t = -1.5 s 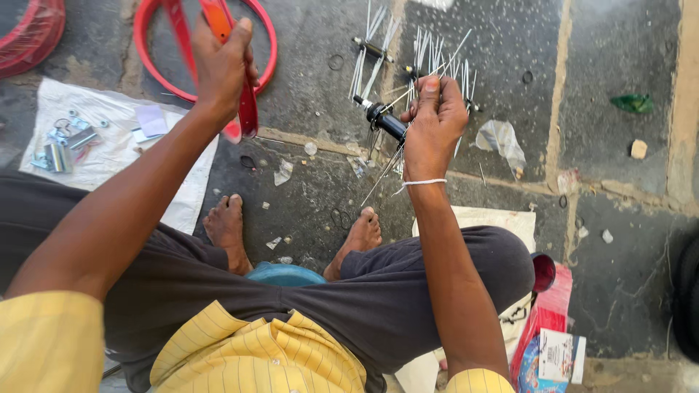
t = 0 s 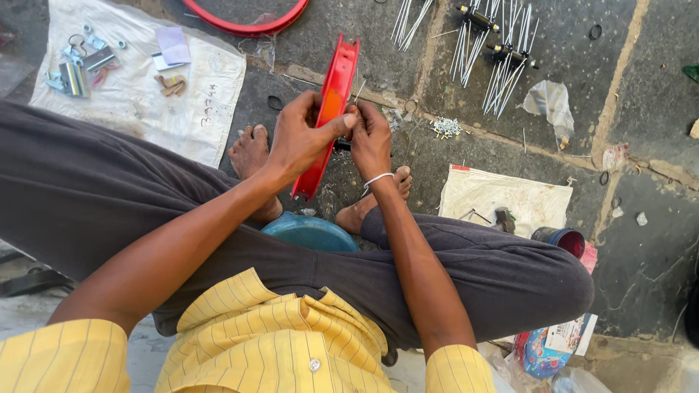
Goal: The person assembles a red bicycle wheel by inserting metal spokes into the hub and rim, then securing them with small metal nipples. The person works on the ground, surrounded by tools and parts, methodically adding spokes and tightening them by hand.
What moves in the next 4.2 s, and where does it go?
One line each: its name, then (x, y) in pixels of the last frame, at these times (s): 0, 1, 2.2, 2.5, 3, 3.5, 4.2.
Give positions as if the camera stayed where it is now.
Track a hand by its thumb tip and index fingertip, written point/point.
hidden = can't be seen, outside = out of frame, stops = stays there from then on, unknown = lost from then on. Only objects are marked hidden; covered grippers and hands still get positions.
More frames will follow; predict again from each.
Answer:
red wheel rim: (328, 115) (311, 121) (320, 104) (318, 41) (287, 64) outside outside
black hub with spokes: (341, 144) (327, 158) hidden hidden hidden (321, 51) (322, 53)
left hand: (349, 122)/(331, 106) (340, 129)/(329, 119) (347, 115)/(340, 103) (342, 15)/(357, 14) outside outside outside
right hand: (352, 109)/(347, 110) (332, 121)/(324, 120) (327, 97)/(325, 86) outside outside outside outside

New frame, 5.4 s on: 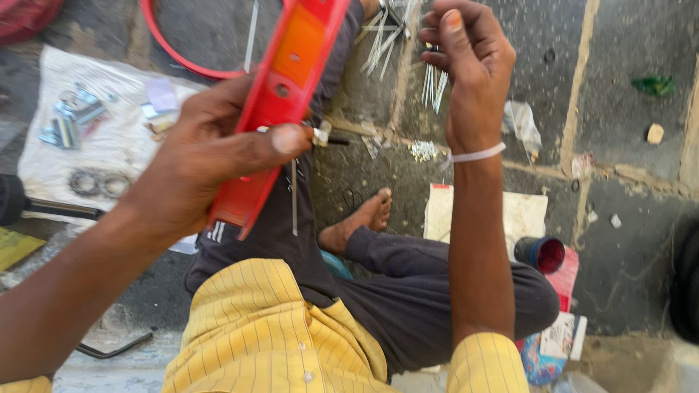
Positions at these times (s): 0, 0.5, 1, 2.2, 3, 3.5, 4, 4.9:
red wheel rim: (282, 104) (229, 130) (232, 158) (235, 159) (256, 63) (267, 81) (259, 90) (257, 94)
black hub with spokes: (300, 133) (273, 110) (258, 134) (266, 132) (284, 93) (225, 101) (218, 108) (222, 122)
left hand: (299, 142)/(310, 92) (220, 73)/(235, 58) (202, 96)/(218, 75) (212, 86)/(230, 69) (258, 169)/(262, 68) (270, 168)/(293, 58) (296, 176)/(307, 61) (292, 176)/(310, 68)
right hand: (455, 30)/(442, 27) (402, 169)/(407, 166) (397, 168)/(402, 159) (418, 176)/(420, 178) (406, 162)/(411, 164) outside outside outside

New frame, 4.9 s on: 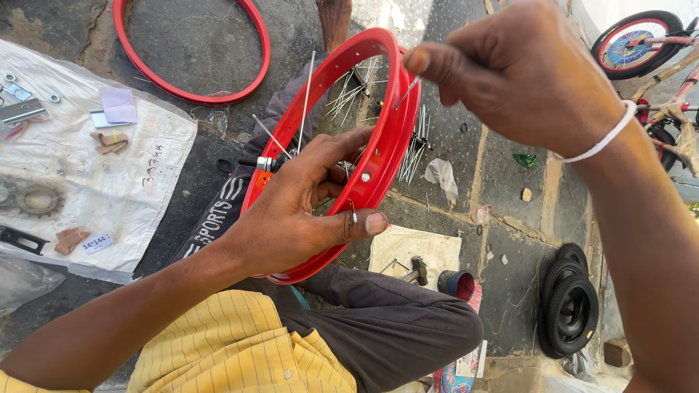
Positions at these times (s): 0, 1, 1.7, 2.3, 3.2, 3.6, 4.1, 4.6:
red wheel rim: (336, 151) (336, 152) (338, 148) (325, 155) (317, 149) stops
black hub with spokes: (297, 169) (298, 167) (289, 173) (286, 189) (290, 183) (290, 183) (290, 184) (293, 189)
small metal spoke nipple: (416, 80) (427, 89) (408, 69) (393, 64) (391, 67) (392, 68) (390, 67) (396, 75)
left hand: (381, 227)/(372, 134) (385, 234)/(378, 140) (391, 213)/(368, 123) (402, 188)/(365, 120) (406, 193)/(362, 119) (405, 194)/(364, 120) (405, 191)/(363, 122) (403, 197)/(364, 127)
right hand: (422, 70)/(448, 96) (421, 102)/(420, 89) (434, 179)/(448, 193) (461, 218)/(447, 192) (398, 185)/(388, 173) (394, 189)/(374, 175) (397, 185)/(375, 176) (391, 191)/(424, 190)

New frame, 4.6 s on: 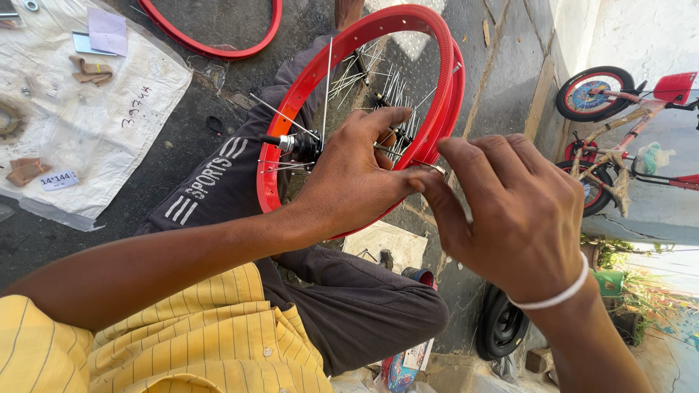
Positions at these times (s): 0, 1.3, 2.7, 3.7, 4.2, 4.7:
red wheel rim: (360, 118) (358, 119) (354, 155) (343, 128) (358, 129) (356, 123)
black hub with spokes: (325, 150) (318, 151) (385, 133) (394, 110) (386, 120) (385, 114)
left hand: (435, 180)/(407, 109) (432, 178)/(403, 109) (344, 232)/(349, 179) (355, 158)/(334, 121) (361, 173)/(350, 124) (356, 176)/(364, 124)
right hand: (432, 170)/(463, 176) (432, 173)/(460, 176) (333, 145)/(327, 129) (326, 101)/(337, 100) (361, 122)/(348, 98) (336, 119)/(342, 101)

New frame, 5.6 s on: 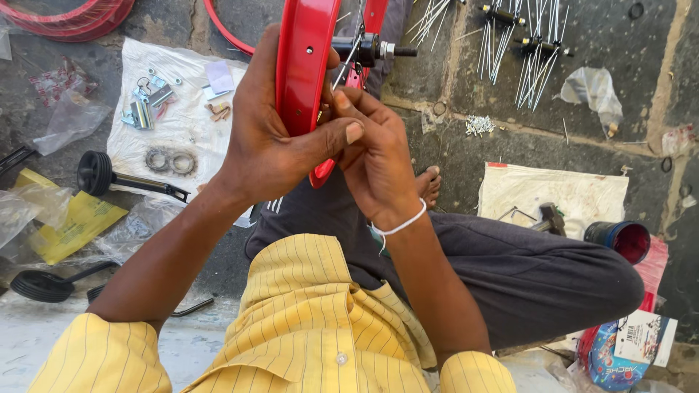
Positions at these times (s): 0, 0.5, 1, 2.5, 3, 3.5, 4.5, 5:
red wheel rim: (315, 71) (310, 95) (315, 98) (343, 64) (329, 62) (323, 55) (323, 52) (330, 71)
black hub with spokes: (347, 49) (355, 58) (362, 71) (293, 68) (292, 71) (294, 70) (299, 69) (297, 62)
left hand: (361, 132)/(323, 61) (356, 125)/(322, 64) (361, 128)/(337, 86) (391, 142)/(376, 68) (389, 147)/(372, 57) (389, 149)/(376, 83) (393, 147)/(383, 72) (358, 184)/(322, 107)
right hand: (348, 102)/(332, 97) (341, 110)/(328, 95) (331, 125)/(318, 113) (370, 63)/(380, 27) (371, 69)/(378, 37) (372, 76)/(394, 52) (390, 74)/(405, 62) (353, 22)/(378, 22)

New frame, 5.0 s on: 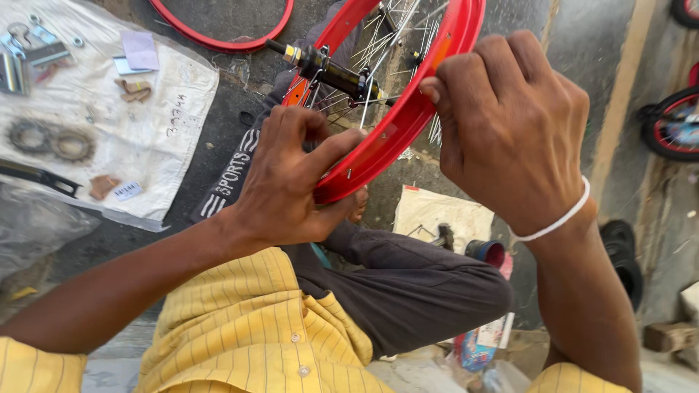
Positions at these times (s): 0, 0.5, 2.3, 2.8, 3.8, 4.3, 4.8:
red wheel rim: (382, 98) (354, 108) (373, 93) (400, 90) (349, 92) (341, 86) (342, 80)
black hub with spokes: (339, 76) (391, 87) (375, 56) (344, 63) (310, 79) stops
left hand: (366, 196)/(364, 127) (368, 180)/(366, 113) (391, 129)/(384, 68) (420, 135)/(410, 80) (408, 145)/(406, 91) (403, 149)/(401, 94) (405, 154)/(398, 102)

